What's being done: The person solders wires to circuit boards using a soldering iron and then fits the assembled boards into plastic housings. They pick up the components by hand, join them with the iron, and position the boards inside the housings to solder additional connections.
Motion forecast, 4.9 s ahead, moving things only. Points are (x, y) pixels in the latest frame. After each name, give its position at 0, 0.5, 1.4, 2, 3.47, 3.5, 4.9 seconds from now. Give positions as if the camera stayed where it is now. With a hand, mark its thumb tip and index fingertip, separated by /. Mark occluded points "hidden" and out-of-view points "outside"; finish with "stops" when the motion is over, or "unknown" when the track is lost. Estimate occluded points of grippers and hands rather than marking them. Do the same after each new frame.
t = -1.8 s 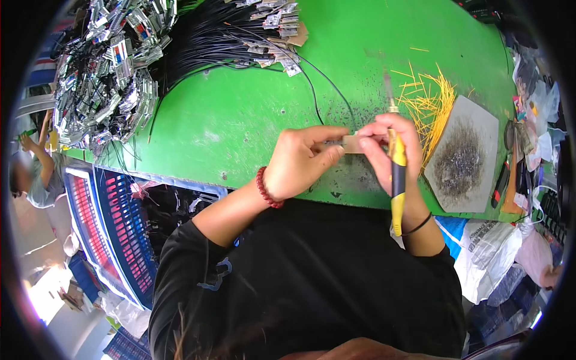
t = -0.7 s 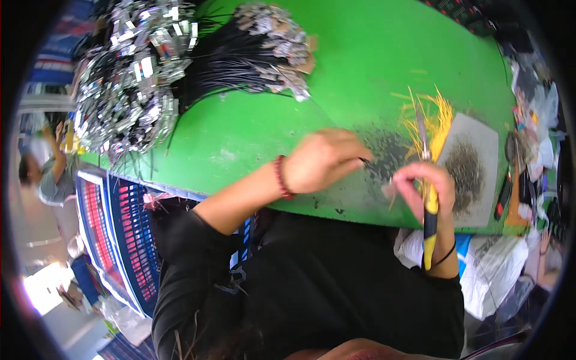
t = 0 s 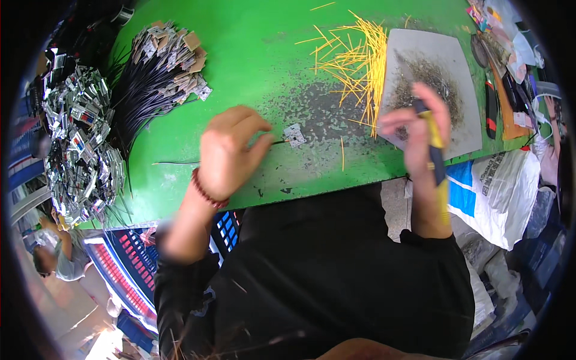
yellow and black soldering iron: (433, 144) (469, 164) (470, 165) (483, 151) (436, 144) (435, 146) (369, 167)
bunch of short yellow wires: (351, 58) (353, 73) (331, 85) (319, 63) (311, 72) stops
left hand: (266, 138)/(265, 129) (374, 47)/(381, 28) (332, 78)/(333, 74) (333, 93)/(339, 86) (337, 94)/(335, 90) (336, 92)/(333, 87) (283, 145)/(282, 146)
right hand: (416, 120)/(413, 81) (471, 142)/(467, 121) (460, 141)/(477, 137) (468, 130)/(476, 133) (421, 130)/(429, 121) (421, 130)/(429, 121) (349, 168)/(364, 153)

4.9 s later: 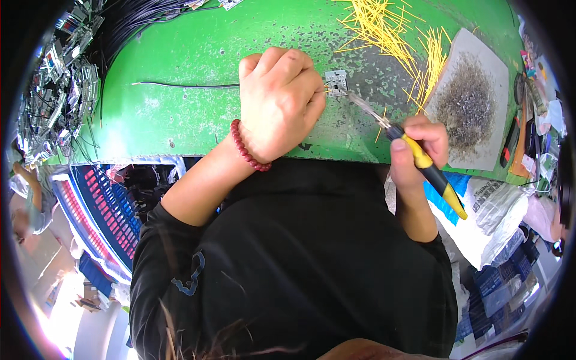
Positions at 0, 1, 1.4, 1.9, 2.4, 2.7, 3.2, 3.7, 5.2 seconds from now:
yellow and black soldering iron: (411, 148) (451, 155) (447, 151) (443, 151) (439, 148) (413, 145) (409, 146) (413, 134) (391, 101)
short yellow wire: (328, 90) (305, 94) (297, 96) hidden hidden hidden hidden hidden hidden
short yellow wire: (381, 126) (381, 126) (375, 136) (377, 132) (338, 101) (329, 96) (328, 93) (327, 90) (312, 85)
left hand: (314, 90)/(315, 90) (351, 114)/(356, 110) (366, 129)/(370, 123) (353, 136)/(362, 128) (325, 109)/(326, 101) (316, 94)/(318, 93) (317, 92)/(316, 91) (315, 89)/(314, 90) (82, 37)/(67, 36)
right hand: (389, 142)/(410, 132) (440, 138)/(453, 136) (438, 135)/(450, 133) (431, 140)/(444, 132) (426, 137)/(443, 131) (395, 137)/(412, 127) (388, 135)/(406, 128) (391, 126)/(415, 111) (364, 94)/(374, 62)

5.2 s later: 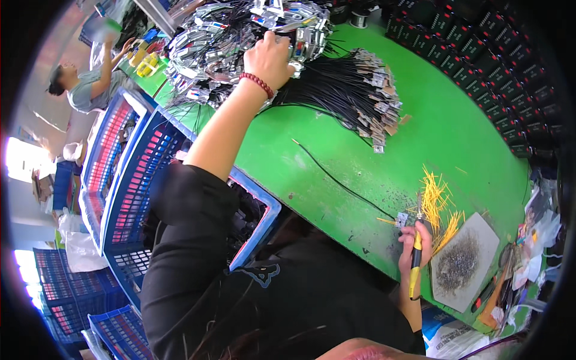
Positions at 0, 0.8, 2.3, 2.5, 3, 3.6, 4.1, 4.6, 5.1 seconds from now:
yellow and black soldering iron: (418, 246) (491, 240) (410, 232) (412, 235) (416, 239) (422, 246) stops
chrome housing with black wires: (283, 40) (455, 200) hidden (316, 152) stops
left hand: (289, 64)/(283, 47) (434, 189)/(451, 187) (343, 175)/(355, 158) (390, 227)/(395, 220) (391, 232)/(395, 228) (381, 220)/(388, 218) (394, 235)/(395, 232) stops
right hand: (406, 237)/(418, 221) (461, 225)/(486, 213) (399, 224)/(401, 215) (401, 230)/(407, 219) (403, 230)/(411, 220) (401, 236)/(415, 226) stops

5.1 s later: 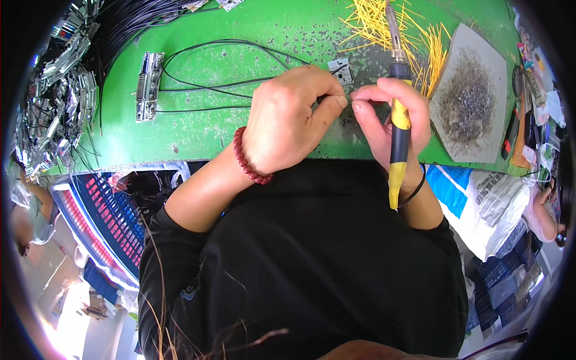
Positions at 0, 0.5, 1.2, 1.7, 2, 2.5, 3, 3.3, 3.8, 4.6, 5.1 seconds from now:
yellow and black soldering iron: (400, 110) (409, 113) (460, 128) (501, 161) (504, 150) (502, 145) (462, 126) (436, 121) (430, 120) (431, 119) (439, 118)
left hand: (338, 98)/(335, 93) (338, 95)/(337, 92) (336, 77)/(338, 73) (323, 80)/(326, 78) (322, 78)/(324, 78) (322, 78)/(324, 77) (330, 77)/(328, 77) (334, 76)/(330, 76) (334, 75)/(331, 75) (337, 73)/(329, 73) (337, 70)/(330, 71)
right hand: (356, 100)/(377, 80) (365, 101)/(388, 79) (478, 138)/(457, 100) (500, 152)/(502, 145) (504, 133)/(502, 131) (501, 131)/(501, 130) (468, 123)/(464, 109) (429, 117)/(430, 105) (421, 116)/(421, 105) (420, 113)/(424, 102) (441, 120)/(440, 104)

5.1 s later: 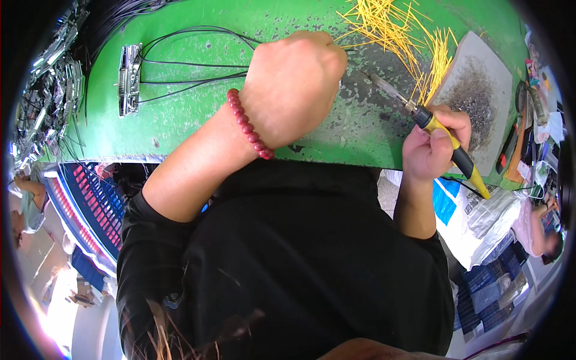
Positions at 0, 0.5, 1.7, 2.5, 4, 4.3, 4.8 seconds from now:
yellow and black soldering iron: (436, 129) (423, 87) (415, 82) (427, 136) (420, 133) (419, 131) (427, 121)
left hand: (329, 69)/(322, 69) (326, 75)/(319, 71) (338, 78)/(333, 73) (326, 68)/(322, 69) (327, 64)/(318, 67) stops
right hand: (437, 131)/(438, 114) (381, 69)/(393, 39) (360, 73)/(381, 39) (417, 126)/(418, 109) (402, 123)/(409, 110) (403, 121)/(412, 108) (409, 117)/(432, 94)

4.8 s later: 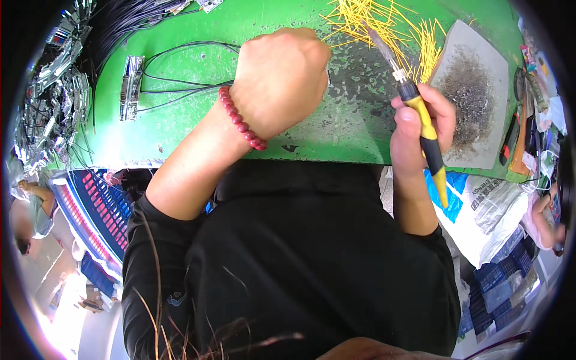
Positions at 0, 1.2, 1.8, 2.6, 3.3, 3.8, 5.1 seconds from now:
yellow and black soldering iron: (419, 112) (373, 115) (367, 112) (387, 68) (380, 91) (387, 71) (385, 75)
left hand: (314, 67)/(305, 68) (255, 47)/(247, 40) (287, 14)/(290, 7) (308, 61)/(304, 58) (303, 70)/(301, 65) (307, 78)/(306, 61) (305, 81)/(301, 74)
right hand: (399, 110)/(422, 85) (345, 91)/(347, 87) (344, 94)/(342, 88) (328, 59)/(348, 19) (307, 86)/(331, 45) (325, 64)/(356, 25) (325, 74)/(345, 30)

